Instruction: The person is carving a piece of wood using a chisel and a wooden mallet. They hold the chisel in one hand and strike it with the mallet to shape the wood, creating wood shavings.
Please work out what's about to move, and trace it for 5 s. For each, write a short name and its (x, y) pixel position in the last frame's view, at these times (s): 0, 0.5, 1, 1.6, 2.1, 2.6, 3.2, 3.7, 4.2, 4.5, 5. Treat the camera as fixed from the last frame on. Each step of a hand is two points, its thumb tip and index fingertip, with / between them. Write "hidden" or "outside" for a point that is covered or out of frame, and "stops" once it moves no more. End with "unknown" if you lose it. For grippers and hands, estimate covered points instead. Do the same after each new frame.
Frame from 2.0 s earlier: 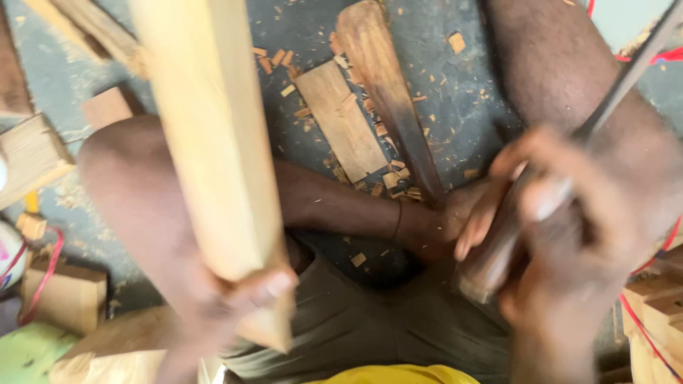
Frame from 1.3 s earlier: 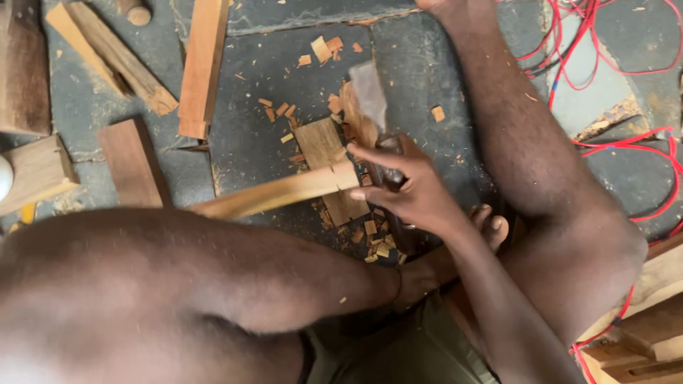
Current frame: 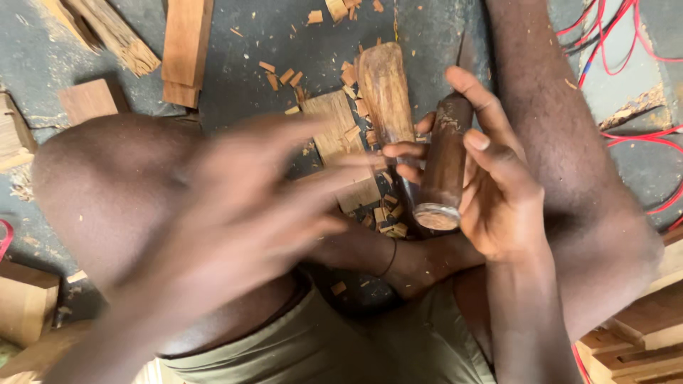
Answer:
wood-handled metal chisel: (446, 144) (240, 99) (243, 93) (355, 113) (323, 74) (387, 123) (423, 125) (431, 167) (413, 151) (409, 180) (408, 167)
club-shaped wooden mallet: (388, 112) (388, 112) (388, 112) (388, 112) (398, 140) (406, 164) (579, 210) outside (568, 316) (498, 277) (519, 291)
long pale wooden workpiece: (329, 172) (341, 173) (323, 169) (97, 260) stops
left hand: (316, 231)/(331, 167) (331, 91)/(286, 52) (329, 95)/(276, 69) (388, 119)/(359, 80) (367, 109)/(317, 20) (463, 150)/(430, 144) (484, 138)/(434, 152) (487, 181)/(449, 173) (448, 172)/(434, 160) (452, 190)/(442, 163) (447, 171)/(439, 157)
right hand: (467, 139)/(452, 76) (382, 167)/(386, 123) (354, 177)/(336, 149) (341, 167)/(332, 139) (372, 184)/(373, 153) (396, 193)/(423, 157) (508, 219)/(526, 197) outside/(669, 352) (496, 337)/(553, 303) (483, 336)/(540, 292) (493, 330)/(550, 291)

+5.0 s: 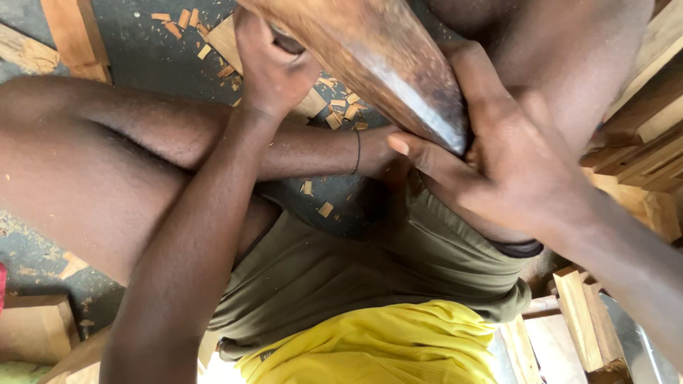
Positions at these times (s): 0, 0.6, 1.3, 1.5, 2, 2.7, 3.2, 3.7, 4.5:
wood-handled metal chisel: (286, 43) (296, 40) (292, 27) (284, 54) (284, 39) (282, 42) (279, 29) outside (171, 8)
club-shaped wooden mallet: (374, 59) (391, 59) (439, 46) (367, 48) (400, 51) (392, 50) (410, 30) (389, 42) (388, 38)
left hand: (326, 30)/(307, 14) (328, 37)/(310, 22) (329, 39)/(306, 19) (330, 46)/(308, 17) (321, 46)/(302, 26) (319, 48)/(304, 26) (312, 27)/(297, 19) outside outside
right hand: (406, 140)/(438, 69) (406, 141)/(440, 74) (404, 128)/(449, 52) (398, 141)/(424, 63) (400, 138)/(432, 66) (393, 138)/(430, 70) (381, 110)/(428, 41) (380, 116)/(395, 92) (382, 111)/(395, 86)

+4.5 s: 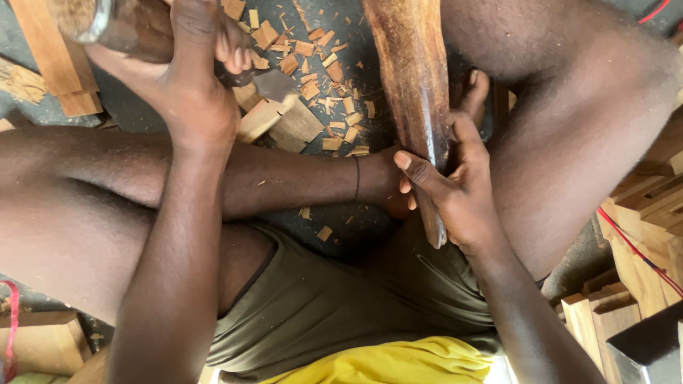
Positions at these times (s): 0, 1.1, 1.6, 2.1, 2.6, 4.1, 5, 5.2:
wood-handled metal chisel: (171, 45) (151, 59) (169, 67) (150, 68) (217, 32) (227, 44) (259, 51) (269, 69)
club-shaped wooden mallet: (414, 91) (320, 41) (320, 41) (320, 41) (345, 94) (551, 174) (531, 251) (344, 145)
left hand: outside (79, 10)/(101, 17) (64, 16)/(101, 50) (43, 9)/(102, 60) (284, 5)/(268, 45) (301, 28)/(273, 49) (305, 46)/(285, 37) (304, 54)/(285, 38)
right hand: (401, 155)/(419, 126) (314, 114)/(323, 59) (325, 99)/(311, 105) (418, 46)/(416, 28) (360, 160)/(390, 90) (485, 170)/(583, 59) (425, 196)/(475, 83) (387, 212)/(420, 116)

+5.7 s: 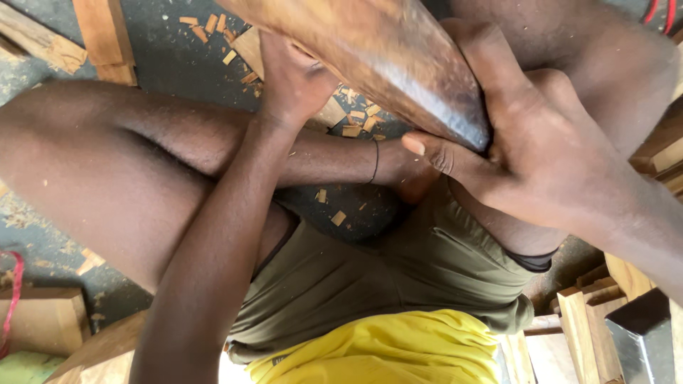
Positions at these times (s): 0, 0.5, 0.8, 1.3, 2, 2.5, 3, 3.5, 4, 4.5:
wood-handled metal chisel: (313, 66) (309, 42) (312, 26) (261, 28) (235, 38) (198, 29) outside (295, 25) (317, 39) (317, 37)
club-shaped wooden mallet: (379, 55) (401, 50) (498, 53) (459, 57) (367, 38) (354, 39) (361, 52) (590, 40) (621, 47) (359, 51)
left hand: (344, 28)/(325, 12) (345, 34)/(328, 16) (350, 30)/(334, 18) outside outside/(186, 8) outside/(142, 11) outside/(309, 6) (354, 2)/(328, 15) (368, 23)/(337, 32) (360, 55)/(337, 27)
right hand: (422, 146)/(453, 61) (430, 138)/(461, 42) (438, 117)/(466, 60) (435, 108)/(468, 38) (395, 103)/(409, 65) (382, 81)/(374, 93) (375, 123)/(392, 60) (531, 65)/(547, 61) (607, 57)/(558, 68) (428, 154)/(444, 22)

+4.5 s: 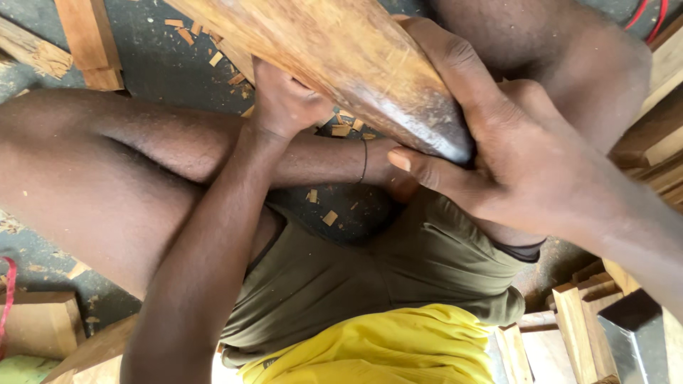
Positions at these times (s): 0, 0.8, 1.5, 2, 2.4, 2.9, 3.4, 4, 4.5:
wood-handled metal chisel: (305, 46) (306, 42) (235, 28) (285, 35) (284, 54) (303, 49) (302, 41) (294, 65) (236, 25)
club-shaped wooden mallet: (341, 62) (522, 62) (512, 62) (560, 99) (368, 67) (514, 65) (477, 61) (351, 62) (415, 61)
left hand: (348, 63)/(325, 36) (346, 47)/(317, 34) (273, 2)/outside (329, 25)/(315, 24) (329, 49)/(312, 36) (337, 46)/(317, 43) (337, 54)/(305, 24) (326, 29)/(312, 22) (282, 20)/(254, 5)
right hand: (413, 162)/(423, 34) (435, 131)/(476, 14) (470, 82)/outside (576, 61)/(525, 80) (394, 142)/(414, 28) (450, 128)/(499, 31) (423, 119)/(483, 3) (393, 139)/(412, 38) (396, 113)/(428, 33)

